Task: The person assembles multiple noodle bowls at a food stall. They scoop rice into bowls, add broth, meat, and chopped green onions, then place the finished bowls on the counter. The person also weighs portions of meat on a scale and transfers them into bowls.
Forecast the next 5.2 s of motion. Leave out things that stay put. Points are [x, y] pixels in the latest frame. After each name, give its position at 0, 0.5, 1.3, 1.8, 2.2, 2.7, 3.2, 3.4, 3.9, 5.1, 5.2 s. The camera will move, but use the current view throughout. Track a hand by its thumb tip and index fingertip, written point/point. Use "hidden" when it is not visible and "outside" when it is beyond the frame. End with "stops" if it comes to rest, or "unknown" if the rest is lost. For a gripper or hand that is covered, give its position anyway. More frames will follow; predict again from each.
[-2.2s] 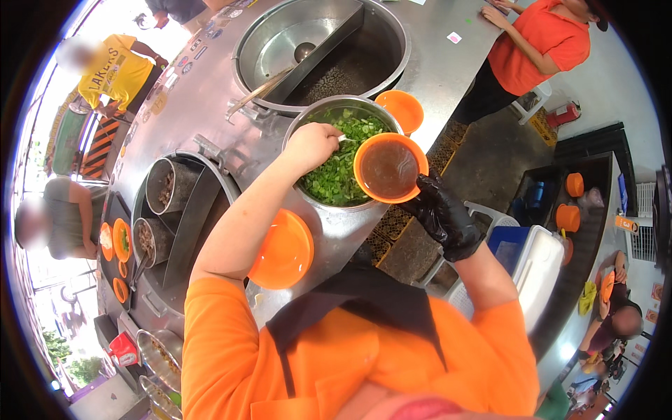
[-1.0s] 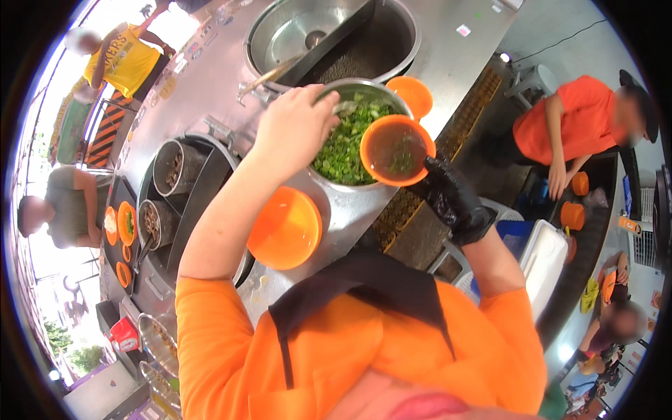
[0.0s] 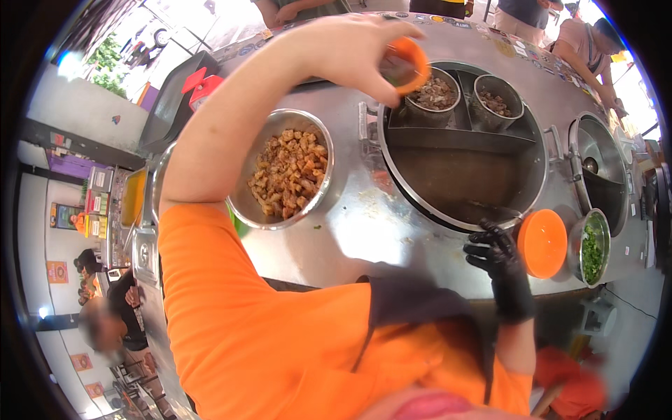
small orange soup bowl: [404, 65] [299, 33] [298, 44] [298, 44] hidden hidden hidden hidden hidden hidden hidden
small orange sauce dish: hidden hidden hidden hidden [238, 349] [238, 349] [241, 346] [242, 344] [244, 343] [217, 324] [221, 326]
left hand: [388, 96]/[417, 36] [308, 36]/[298, 12] [303, 5]/outside [323, 348]/[319, 309] [326, 354]/[335, 344] [287, 378]/[287, 373] [224, 359]/[224, 360] [228, 356]/[226, 355] [216, 353]/[218, 352] [226, 358]/[229, 356] [228, 360]/[230, 358]
right hand: [493, 243]/[483, 222] [460, 274]/[498, 255] [439, 277]/[456, 251] [449, 262]/[476, 243] [408, 332]/[403, 321] [304, 334]/[304, 330] [240, 341]/[239, 338] [239, 339]/[238, 338] [240, 338]/[238, 338] [218, 321]/[216, 317] [222, 323]/[221, 320]

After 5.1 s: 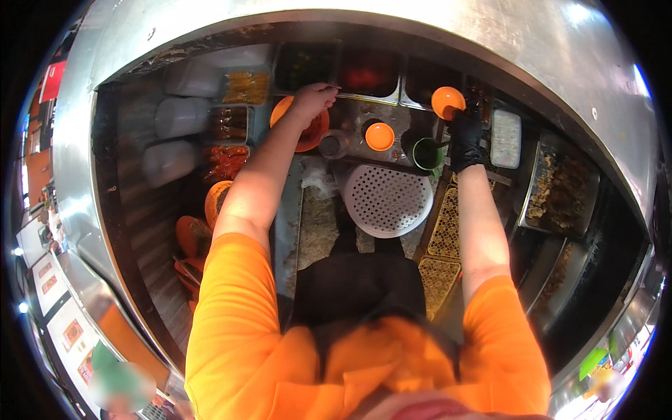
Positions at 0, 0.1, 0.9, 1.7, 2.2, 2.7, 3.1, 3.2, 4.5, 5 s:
small orange sauce dish: [448, 102] [434, 102] [409, 82] [433, 138] [650, 198] hidden hidden hidden hidden hidden
metal sauce ladle: [352, 90] [347, 93] [361, 76] hidden hidden hidden hidden hidden hidden hidden
left hand: [335, 88]/[338, 90] [328, 88]/[332, 91] [315, 87]/[322, 85] [321, 117]/[297, 82] [299, 259]/[279, 243] [329, 330]/[316, 324] [336, 359]/[325, 353] [341, 370]/[332, 365] [415, 391]/[421, 384] outside
right hand: [456, 108]/[460, 100] [443, 109]/[444, 102] [414, 92]/[410, 92] [444, 143]/[438, 132] [651, 189]/[631, 144] [595, 46]/[592, 29] [217, 399]/[206, 383] [199, 402]/[196, 390] [324, 414]/outside outside

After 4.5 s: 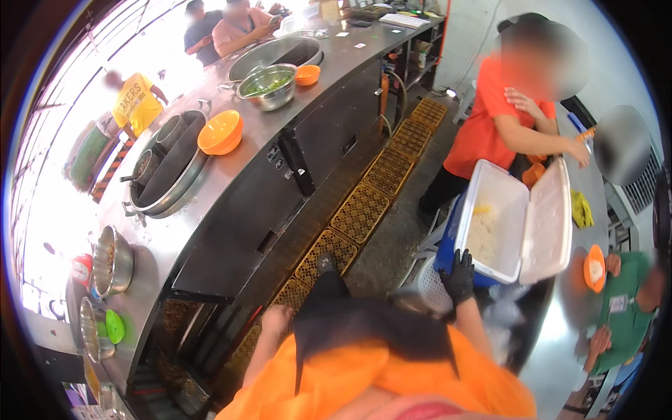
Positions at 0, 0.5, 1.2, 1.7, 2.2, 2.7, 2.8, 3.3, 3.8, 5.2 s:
large orange serving bowl: [220, 132] [220, 132] [220, 129] [159, 199] [146, 242] stops
green plastic bowl: [114, 327] [114, 327] [114, 327] [114, 327] [114, 327] [119, 319] [118, 315] [116, 304] [115, 304] [64, 250]
handful of browned meat pieces: hidden hidden hidden hidden hidden hidden hidden [120, 236] [102, 298] [59, 253]
left hand: [291, 310]/[286, 308] [208, 131]/[203, 124] [207, 125]/[203, 122] [148, 220]/[141, 221] [143, 279]/[151, 279] [124, 333]/[127, 335] [123, 329]/[126, 331] [122, 323]/[125, 320] [121, 317]/[122, 313] [64, 259]/[67, 258]
right hand: [442, 271]/[461, 249] [343, 165]/[344, 151] [275, 100]/[263, 87] [168, 132]/[159, 127] [135, 271]/[119, 273] [135, 282]/[124, 278] [138, 277]/[127, 273] [126, 243]/[123, 229] [112, 302]/[111, 297] [73, 228]/[79, 222]

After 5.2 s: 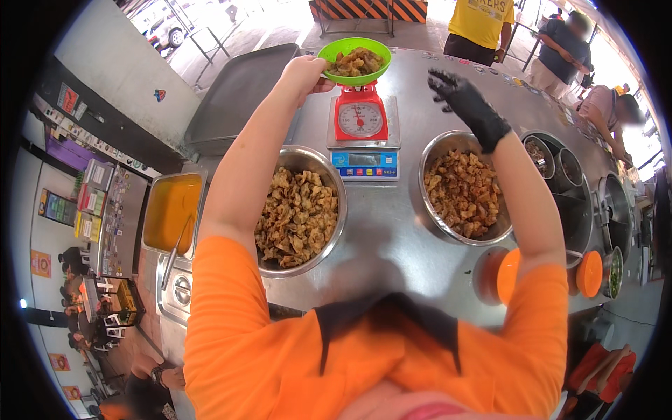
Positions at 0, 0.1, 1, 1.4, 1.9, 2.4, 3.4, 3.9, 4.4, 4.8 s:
green plastic bowl: [355, 61] [353, 62] [407, 74] [445, 113] [350, 52] [355, 61] stops
handful of browned meat pieces: [356, 62] [354, 63] [404, 77] [442, 116] [350, 55] [355, 63] stops
left hand: [327, 64]/[331, 66] [326, 65]/[330, 68] [375, 68]/[381, 68] [406, 101]/[411, 104] [320, 53]/[328, 57] [326, 61]/[334, 65] [290, 47]/[286, 51] [224, 109]/[230, 91] [203, 206]/[204, 187] [192, 234]/[194, 219]
right hand: [428, 80]/[428, 76] [417, 54]/[415, 53] [429, 88]/[405, 46] [491, 113]/[480, 93] [482, 183]/[475, 152] [470, 177]/[464, 145] [466, 187]/[454, 179] [452, 178]/[454, 170] [377, 51]/[375, 46] [313, 138]/[301, 129]

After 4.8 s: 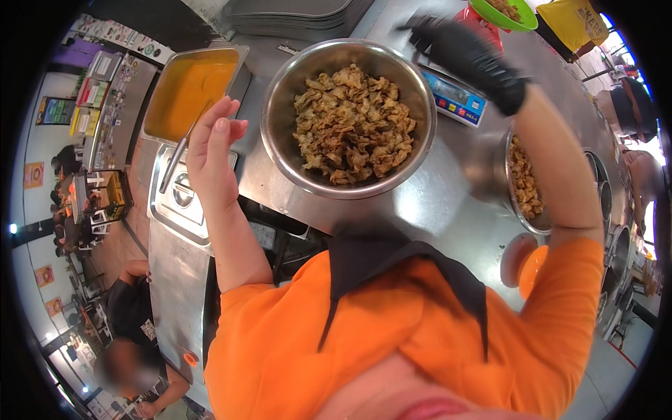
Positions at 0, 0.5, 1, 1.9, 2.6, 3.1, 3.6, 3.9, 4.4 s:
green plastic bowl: [504, 10] [504, 10] [504, 10] outside [546, 274] [548, 264] [480, 242] stops
dark gray serving tray: [291, 8] [291, 8] [291, 8] [291, 8] [291, 8] [291, 8] [291, 8] outside outside
handful of browned meat pieces: [504, 8] [504, 8] [504, 8] [497, 0] [541, 276] [519, 258] [523, 266] [521, 269] [519, 270]
handful of pale fried meat pieces: hidden [354, 93] [346, 107] hidden [554, 274] hidden hidden hidden hidden
left hand: [223, 118]/[229, 98] [213, 133]/[217, 116] [218, 124]/[221, 105] outside [547, 271]/[549, 249] [521, 271]/[548, 273] [466, 140]/[462, 125] [345, 2]/[334, 2] [344, 3]/outside
right hand: [422, 45]/[408, 31] [360, 111]/[351, 104] [354, 125]/[343, 105] [520, 3]/outside [549, 293]/[553, 287] [527, 279]/[529, 267] [529, 291]/[527, 279] [524, 294]/[523, 283] [519, 295]/[521, 285]

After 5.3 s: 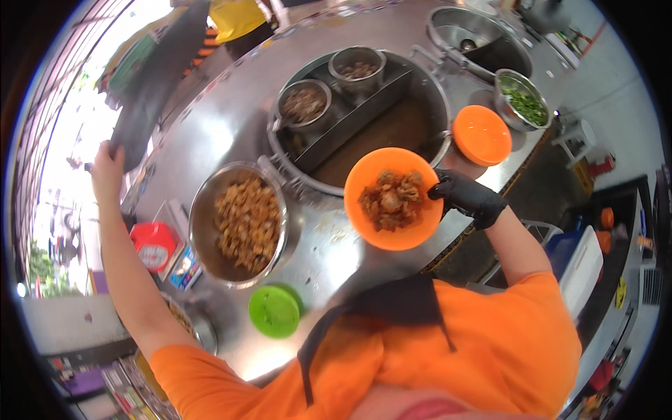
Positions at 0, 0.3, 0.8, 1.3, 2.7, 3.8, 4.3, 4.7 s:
large orange serving bowl: [394, 198] [407, 177] [232, 103] [246, 91] [230, 87] stops
dark gray serving tray: [163, 82] [215, 112] [207, 139] stops
small orange soup bowl: hidden hidden hidden hidden [532, 107] [531, 105] [536, 98] [553, 86]
metal broth ladle: [434, 141] hidden hidden hidden hidden hidden hidden [387, 146]
handful of browned meat pieces: [392, 201] [405, 181] [235, 107] [245, 98] hidden hidden hidden hidden
left hand: [122, 144]/[112, 141] [183, 167]/[178, 159] [197, 192]/[197, 180] [192, 175]/[189, 156] [527, 94]/[525, 92] [521, 92]/[518, 92] [521, 56]/[513, 47] [377, 163]/[376, 151]
right hand: [433, 194]/[418, 183] [444, 173]/[430, 166] [258, 95]/[254, 101] [254, 98]/[253, 98] [539, 106]/[539, 106] [539, 106]/[539, 105] [544, 102]/[542, 95] [560, 90]/[565, 87]

